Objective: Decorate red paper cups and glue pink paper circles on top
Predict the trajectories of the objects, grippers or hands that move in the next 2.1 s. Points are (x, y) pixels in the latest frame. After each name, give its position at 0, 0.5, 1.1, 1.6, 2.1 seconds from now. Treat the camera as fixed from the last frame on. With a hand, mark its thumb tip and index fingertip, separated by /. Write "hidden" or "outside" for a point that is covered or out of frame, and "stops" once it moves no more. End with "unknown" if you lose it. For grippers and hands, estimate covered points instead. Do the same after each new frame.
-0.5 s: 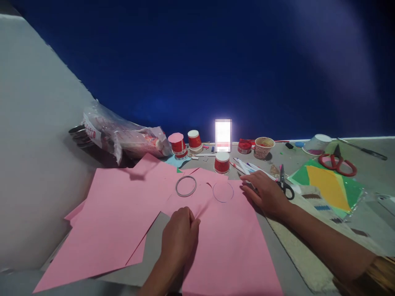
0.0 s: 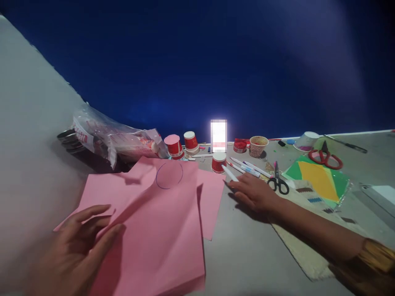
white pen with blue cap: (230, 174) (219, 186) stops
pink paper sheet with drawn circle: (197, 229) (156, 219) (182, 215) (189, 217) (187, 215)
right hand: (235, 194)/(227, 187) (250, 184)/(256, 189) (278, 187)/(283, 190) (280, 191)/(291, 196) (262, 198)/(257, 188)

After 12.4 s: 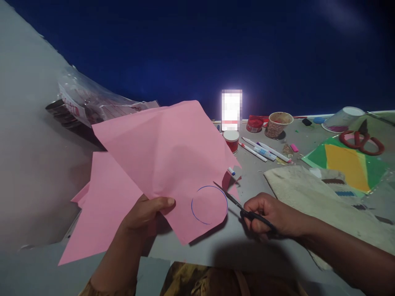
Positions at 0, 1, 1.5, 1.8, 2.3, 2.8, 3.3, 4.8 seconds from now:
pink paper sheet with drawn circle: (173, 161) (179, 163) (182, 165) (185, 164) (189, 166) (191, 166) (192, 166) (200, 167)
black-handled scissors: (243, 210) (242, 215) (242, 216) (242, 218) (241, 218) (241, 219) (242, 220) (242, 223)
right hand: (247, 233)/(253, 233) (247, 240)/(254, 236) (245, 241)/(256, 237) (245, 242)/(253, 239) (246, 243)/(252, 239) (245, 244)/(253, 241) (245, 244)/(251, 241) (247, 247)/(251, 247)

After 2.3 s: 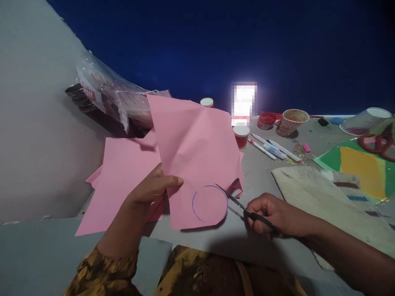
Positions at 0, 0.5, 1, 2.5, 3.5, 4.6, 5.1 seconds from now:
pink paper sheet with drawn circle: (197, 156) (200, 156) (201, 156) (209, 158) (214, 163) (225, 161) (224, 156)
left hand: (184, 182)/(187, 166) (184, 181)/(190, 170) (185, 180)/(182, 175) (189, 178)/(189, 177) (193, 185)/(182, 180) (200, 198)/(204, 189) (206, 182)/(201, 172)
right hand: (249, 234)/(255, 232) (248, 235)/(255, 234) (248, 235)/(253, 234) (249, 238)/(252, 239) (249, 238)/(253, 242) (242, 223)/(252, 225) (241, 223)/(251, 228)

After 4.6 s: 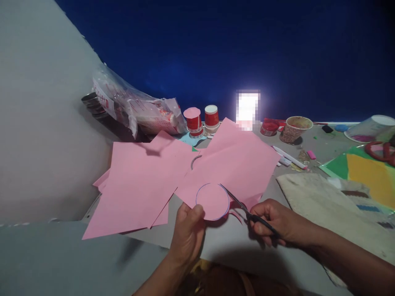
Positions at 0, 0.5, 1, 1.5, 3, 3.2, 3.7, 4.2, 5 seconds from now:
pink paper sheet with drawn circle: (230, 166) (228, 161) (232, 166) (233, 167) (234, 171) (235, 170) (236, 170) (230, 173) (216, 157)
black-handled scissors: (248, 213) (246, 212) (247, 214) (248, 214) (249, 217) (249, 217) (251, 218) (249, 215) (257, 211)
left hand: (205, 203)/(208, 194) (211, 187)/(205, 177) (214, 189)/(211, 180) (215, 191)/(209, 178) (211, 195)/(208, 180) (212, 195)/(210, 182) (213, 198)/(212, 183) (209, 194)/(210, 179) (206, 171)/(218, 184)
right hand: (248, 231)/(257, 234) (246, 231)/(256, 236) (247, 232)/(259, 238) (249, 234)/(261, 239) (250, 236)/(258, 242) (249, 237)/(258, 241) (250, 241)/(261, 242) (248, 238)/(260, 237) (254, 242)/(272, 237)

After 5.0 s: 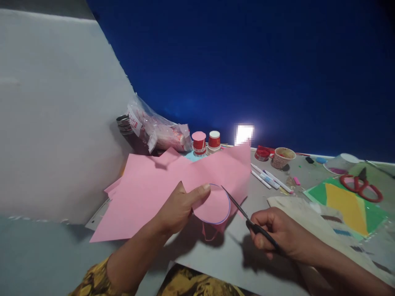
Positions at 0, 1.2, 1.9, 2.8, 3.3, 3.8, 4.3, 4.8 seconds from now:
pink paper sheet with drawn circle: (221, 176) (244, 163) (250, 166) (253, 172) (254, 175) (255, 177) (256, 179) (253, 182)
black-handled scissors: (249, 222) (258, 203) (259, 204) (261, 208) (255, 206) (256, 207) (258, 208) (259, 210)
left hand: (214, 185)/(221, 196) (236, 165)/(237, 163) (241, 169)/(239, 168) unknown
right hand: (246, 245)/(261, 245) (255, 216)/(264, 226) (256, 218)/(266, 225) (260, 220)/(270, 229) (253, 217)/(259, 228) (253, 219)/(260, 228) (254, 222)/(262, 230) (259, 222)/(262, 232)

